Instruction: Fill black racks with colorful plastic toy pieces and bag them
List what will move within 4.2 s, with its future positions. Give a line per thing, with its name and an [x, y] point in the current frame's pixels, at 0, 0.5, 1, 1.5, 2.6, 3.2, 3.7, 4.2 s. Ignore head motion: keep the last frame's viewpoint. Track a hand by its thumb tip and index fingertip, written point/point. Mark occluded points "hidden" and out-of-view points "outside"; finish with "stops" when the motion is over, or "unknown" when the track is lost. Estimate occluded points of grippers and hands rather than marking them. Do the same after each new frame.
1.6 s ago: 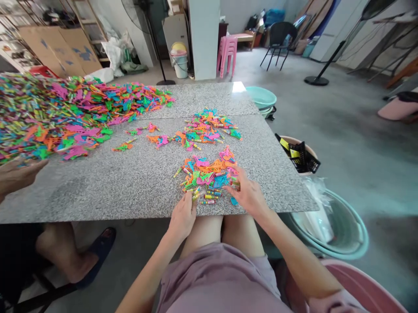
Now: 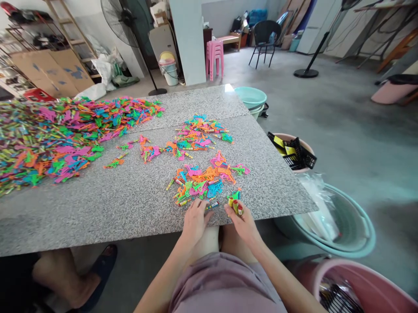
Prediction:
bundle of small colorful tubes: [237, 208] [204, 204] [187, 203] [196, 196] [192, 177] [201, 180] [215, 199] [203, 203]
left hand: [209, 211]/[211, 208] [181, 210]/[180, 207] [175, 197]/[176, 194] [192, 209]/[195, 201] [181, 181]/[184, 180] [192, 182]/[193, 178] [199, 209]/[197, 191] [198, 211]/[195, 194]
right hand: [225, 207]/[226, 212] [210, 203]/[203, 201] [191, 205]/[188, 204] [186, 198]/[187, 196] [195, 182]/[196, 178] [196, 177]/[200, 180] [202, 202]/[206, 193] [203, 206]/[200, 199]

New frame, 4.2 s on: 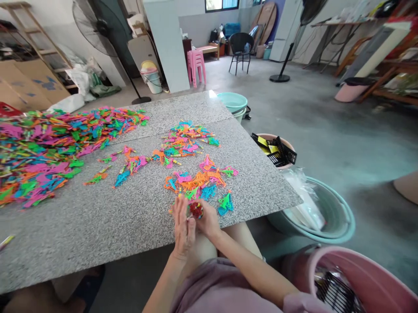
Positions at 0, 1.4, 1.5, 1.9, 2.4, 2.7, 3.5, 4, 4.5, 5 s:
bundle of small colorful tubes: [196, 210] [246, 204] [249, 204] [242, 210] [233, 210] [225, 215] [247, 187] [245, 190] [243, 196] [237, 199]
green and blue plastic toy pieces: [225, 204] [226, 205] [224, 207] [214, 209] [210, 211] [205, 211] hidden hidden hidden hidden
pink and orange plastic toy pieces: hidden hidden hidden [209, 164] [209, 164] [209, 164] [209, 155] [218, 183] [216, 186] [214, 192]
left hand: [191, 219]/[186, 201] [236, 210]/[226, 206] [231, 205]/[224, 205] [220, 206]/[213, 198] [217, 210]/[212, 199] [211, 212]/[207, 205] [215, 154]/[208, 157] [223, 178]/[216, 177] [223, 182]/[215, 181] [221, 191]/[213, 187]
right hand: [196, 212]/[192, 205] [235, 205]/[238, 206] [236, 206]/[237, 206] [227, 217]/[232, 215] [223, 217]/[222, 214] [214, 220]/[213, 218] [233, 190]/[237, 189] [234, 192]/[234, 189] [232, 200]/[232, 197] [226, 209]/[228, 208]

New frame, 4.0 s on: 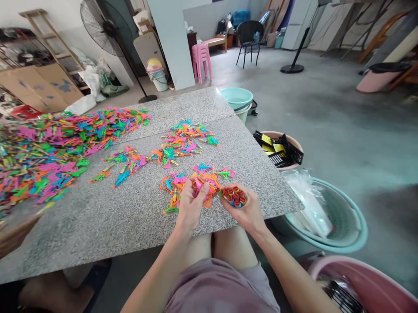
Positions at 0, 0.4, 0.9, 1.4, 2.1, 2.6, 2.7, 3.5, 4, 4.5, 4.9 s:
bundle of small colorful tubes: [234, 197] [231, 202] [225, 205] [232, 190] [232, 191] [235, 201] [233, 203] [252, 180] [247, 171] [249, 193] [250, 197]
pink and orange plastic toy pieces: [203, 189] [201, 192] [200, 198] hidden hidden hidden hidden hidden hidden hidden hidden
blue and pink plastic toy pieces: [203, 169] [203, 169] [203, 169] [203, 169] [204, 183] [205, 193] [206, 195] [185, 152] hidden hidden hidden
green and pink plastic toy pieces: [225, 174] [225, 174] [225, 174] [225, 174] [225, 174] [225, 174] [225, 174] [225, 174] [228, 172] [223, 189] [224, 191]
left hand: [210, 183]/[205, 182] [209, 188]/[203, 186] [207, 197]/[201, 192] [189, 146]/[180, 147] [208, 180]/[206, 178] [211, 189]/[206, 188] [211, 189]/[208, 189] [199, 153]/[192, 154] [237, 175]/[228, 173] [228, 184]/[222, 185] [232, 187]/[223, 188]
right hand: [222, 198]/[223, 194] [219, 206]/[220, 203] [213, 215]/[216, 214] [219, 192]/[224, 193] [220, 192]/[220, 188] [222, 202]/[221, 198] [223, 203]/[221, 198] [240, 181]/[242, 181] [237, 172]/[240, 173] [237, 193]/[238, 190] [239, 196]/[239, 195]

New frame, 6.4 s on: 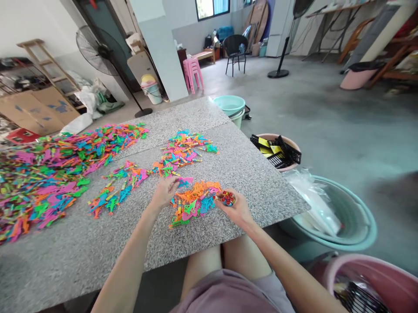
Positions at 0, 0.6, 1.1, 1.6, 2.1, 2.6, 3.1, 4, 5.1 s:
bundle of small colorful tubes: [227, 198] [229, 201] [238, 207] [246, 194] [245, 194] [250, 197] [256, 197] [247, 196] [232, 210]
pink and blue plastic toy pieces: [184, 183] [205, 202] [213, 209] hidden hidden hidden hidden hidden hidden
pink and orange plastic toy pieces: hidden hidden hidden [215, 187] [213, 177] [222, 192] [225, 196] hidden hidden
blue and orange plastic toy pieces: hidden hidden hidden hidden [174, 196] [174, 196] [174, 196] hidden [207, 209]
left hand: [182, 183]/[185, 183] [208, 203]/[208, 202] [218, 210]/[214, 212] [201, 173]/[196, 167] [217, 180]/[219, 180] [229, 190]/[225, 192] [231, 194]/[226, 195] unknown
right hand: [215, 199]/[217, 198] [213, 205]/[218, 202] [222, 219]/[228, 217] [235, 195]/[237, 193] [235, 192]/[235, 191] [236, 197]/[237, 195] [242, 195]/[244, 198] [238, 192]/[238, 193] [216, 210]/[217, 207]

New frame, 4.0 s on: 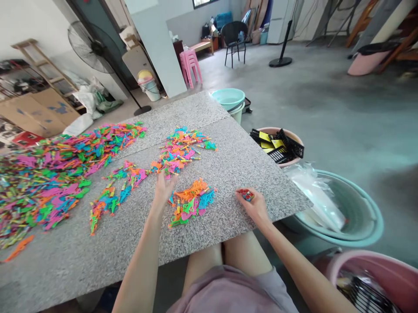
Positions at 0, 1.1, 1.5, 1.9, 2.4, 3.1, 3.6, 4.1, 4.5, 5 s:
bundle of small colorful tubes: [246, 195] [229, 211] [234, 215] [233, 219] [236, 204] [213, 197] [200, 192] [222, 214] [230, 224] [231, 222]
blue and orange plastic toy pieces: hidden [202, 211] [205, 219] [206, 219] [184, 187] hidden hidden hidden hidden hidden
green and orange plastic toy pieces: hidden [173, 220] [173, 220] [173, 220] [175, 219] [178, 217] [165, 216] [190, 224] [193, 238] [189, 240]
right hand: [237, 190]/[237, 191] [212, 211]/[214, 208] [218, 217]/[220, 214] [217, 218]/[220, 218] [222, 203]/[221, 196] [183, 206]/[178, 209] [186, 197]/[188, 194] [207, 213]/[210, 212] [214, 224]/[213, 222] [215, 225]/[215, 224]

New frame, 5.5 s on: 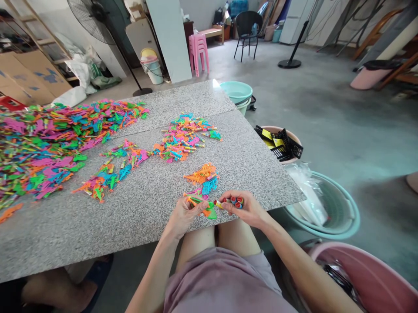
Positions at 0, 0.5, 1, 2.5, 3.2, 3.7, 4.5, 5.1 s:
bundle of small colorful tubes: [234, 202] [229, 210] [240, 191] [227, 195] [213, 198] [219, 170] [225, 188] [225, 200]
green and orange plastic toy pieces: [203, 207] [200, 207] [163, 157] [163, 157] [163, 157] hidden hidden hidden
orange plastic toy pieces: [195, 177] [195, 177] [195, 177] [194, 199] [190, 200] [161, 161] stops
orange plastic toy pieces: [208, 170] [208, 170] [208, 170] [208, 170] [208, 170] [208, 170] [197, 188] [193, 196]
left hand: [210, 203]/[208, 209] [210, 211]/[207, 214] [194, 174]/[185, 167] [200, 198]/[198, 197] [195, 200]/[191, 199] [193, 169]/[182, 162] [199, 183]/[192, 177] [201, 194]/[196, 190]
right hand: [220, 205]/[219, 206] [216, 217]/[214, 217] [231, 187]/[229, 185] [210, 196]/[208, 195] [198, 201]/[203, 206] [215, 170]/[215, 170] [209, 184]/[207, 182] [206, 198]/[203, 198]

